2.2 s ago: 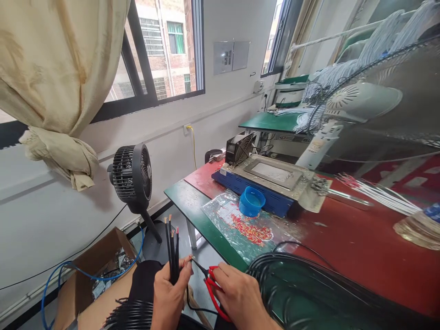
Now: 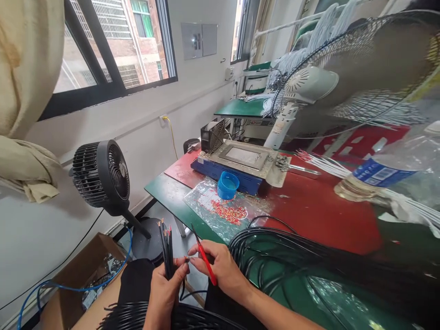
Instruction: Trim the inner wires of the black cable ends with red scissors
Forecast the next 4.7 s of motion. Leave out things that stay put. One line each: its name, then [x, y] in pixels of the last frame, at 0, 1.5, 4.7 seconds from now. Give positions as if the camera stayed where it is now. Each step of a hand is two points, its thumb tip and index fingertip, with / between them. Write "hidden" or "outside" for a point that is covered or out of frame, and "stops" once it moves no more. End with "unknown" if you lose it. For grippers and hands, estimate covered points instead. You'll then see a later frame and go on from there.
left hand: [188, 263]/[186, 262] [188, 261]/[192, 276] unknown
right hand: [191, 259]/[190, 257] [192, 264]/[191, 269] unknown

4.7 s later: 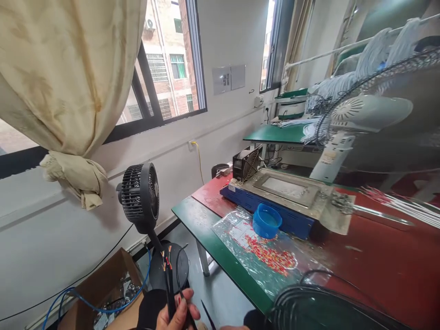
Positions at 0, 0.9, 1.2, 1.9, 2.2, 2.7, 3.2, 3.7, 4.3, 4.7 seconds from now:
red-handled scissors: hidden hidden hidden [248, 308] [246, 306] [248, 305] [239, 306] [233, 329] [231, 324] [235, 313]
bunch of black cables: hidden [126, 292] [164, 290] [202, 300] [202, 300] [207, 305] [197, 293] [190, 280] stops

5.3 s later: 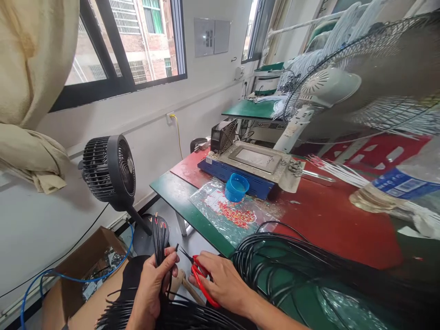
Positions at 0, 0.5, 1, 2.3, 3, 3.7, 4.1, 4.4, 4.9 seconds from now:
bunch of black cables: [160, 251] [162, 252] [164, 250] [168, 250] [168, 252] [168, 251] [170, 253] stops
left hand: [175, 250]/[176, 250] [178, 252]/[177, 253] [181, 253]/[178, 253] [186, 254]/[184, 254] [186, 255]/[184, 256] [186, 255]/[184, 255] [187, 256]/[185, 255] [188, 257]/[187, 260] [188, 256]/[187, 266]

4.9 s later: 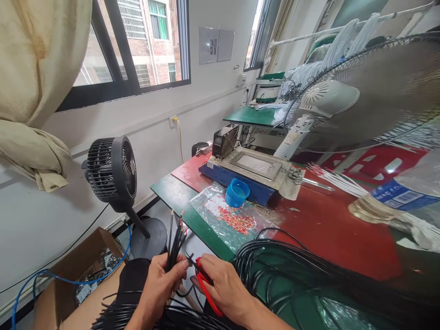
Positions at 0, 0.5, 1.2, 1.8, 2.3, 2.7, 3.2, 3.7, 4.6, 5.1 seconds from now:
red-handled scissors: [202, 279] [203, 280] [211, 275] [216, 273] [212, 274] [213, 266] [203, 290] [203, 288] [217, 269] [219, 279]
bunch of black cables: [173, 255] [174, 254] [183, 269] [189, 281] [180, 276] [170, 270] [161, 264] [163, 263] [183, 267] [180, 283]
left hand: [188, 259]/[187, 269] [185, 259]/[189, 270] [201, 270]/[196, 286] [200, 281]/[206, 293] [195, 275]/[199, 293] [185, 267]/[186, 273] [176, 262]/[177, 268] [178, 263]/[180, 277] [197, 272]/[198, 291] [199, 282]/[197, 296]
right hand: [192, 277]/[201, 281] [192, 279]/[202, 284] [196, 270]/[203, 277] [197, 267]/[209, 281] [194, 276]/[198, 280] [199, 262]/[198, 276] [188, 287]/[209, 294] [191, 284]/[206, 293] [201, 265]/[203, 275] [197, 274]/[202, 280]

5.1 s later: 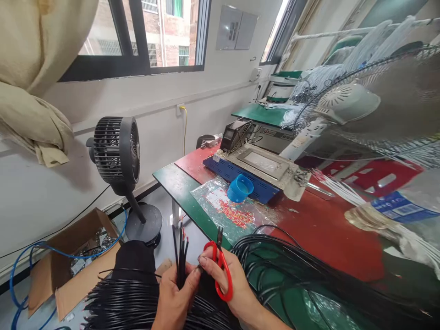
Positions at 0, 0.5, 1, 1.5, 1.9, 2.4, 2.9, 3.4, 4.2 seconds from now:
red-handled scissors: [220, 265] [215, 254] [258, 226] [212, 256] [212, 255] [216, 251] [214, 254] [213, 257] [215, 253]
bunch of black cables: [181, 266] [176, 263] [178, 281] [175, 260] [182, 258] stops
left hand: [200, 266]/[195, 278] [196, 263]/[193, 277] [194, 276]/[196, 289] [189, 260]/[191, 271] [194, 257]/[196, 272] [195, 258]/[197, 272] [194, 255]/[197, 269] stops
right hand: [199, 259]/[202, 265] [201, 249]/[196, 255] [236, 217]/[241, 233] [198, 251]/[195, 256] [198, 254]/[199, 261] [202, 244]/[201, 254] [199, 251]/[200, 257] [198, 252]/[199, 259] [200, 247]/[197, 252]

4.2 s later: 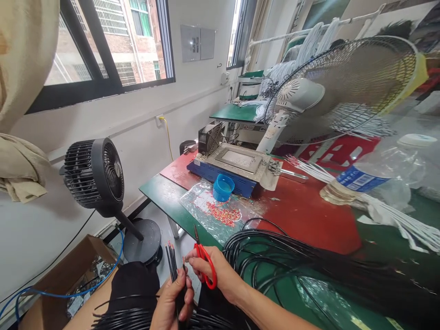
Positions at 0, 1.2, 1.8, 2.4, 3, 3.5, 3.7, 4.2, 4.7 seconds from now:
red-handled scissors: [203, 261] [203, 263] [202, 263] [203, 261] [203, 259] [203, 262] [203, 261] [201, 264] [196, 272]
left hand: [184, 267]/[189, 280] [180, 265]/[184, 277] [183, 266]/[188, 279] [187, 268]/[191, 280] [184, 265]/[189, 277] [187, 267]/[192, 280] [184, 266]/[191, 278] [187, 267]/[191, 278] [181, 265]/[185, 270]
right hand: [187, 258]/[187, 264] [187, 264]/[191, 270] [190, 267]/[191, 274] [187, 258]/[189, 265] [188, 253]/[188, 263] [187, 260]/[189, 270] [187, 263]/[190, 271] [185, 263]/[186, 272] [187, 268]/[194, 275]

